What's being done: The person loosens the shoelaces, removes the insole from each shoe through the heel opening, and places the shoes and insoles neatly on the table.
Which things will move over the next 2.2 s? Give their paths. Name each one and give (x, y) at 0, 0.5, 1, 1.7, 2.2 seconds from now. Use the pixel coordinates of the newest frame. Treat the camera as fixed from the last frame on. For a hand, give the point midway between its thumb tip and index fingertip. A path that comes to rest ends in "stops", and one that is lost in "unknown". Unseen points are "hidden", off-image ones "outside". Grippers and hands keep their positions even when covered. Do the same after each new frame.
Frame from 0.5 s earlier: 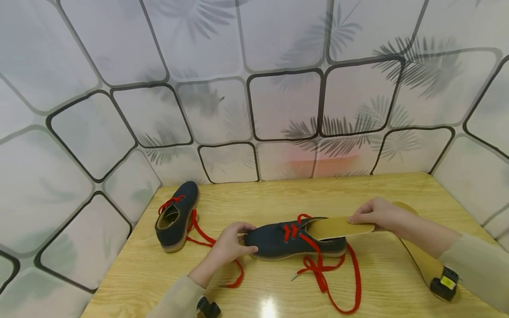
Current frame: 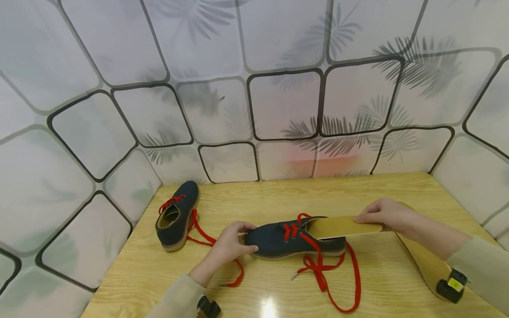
tan insole: (341, 228) (347, 228) (350, 228) (352, 229) (355, 228)
right hand: (355, 220) (363, 223) (365, 226) (368, 225) (373, 224)

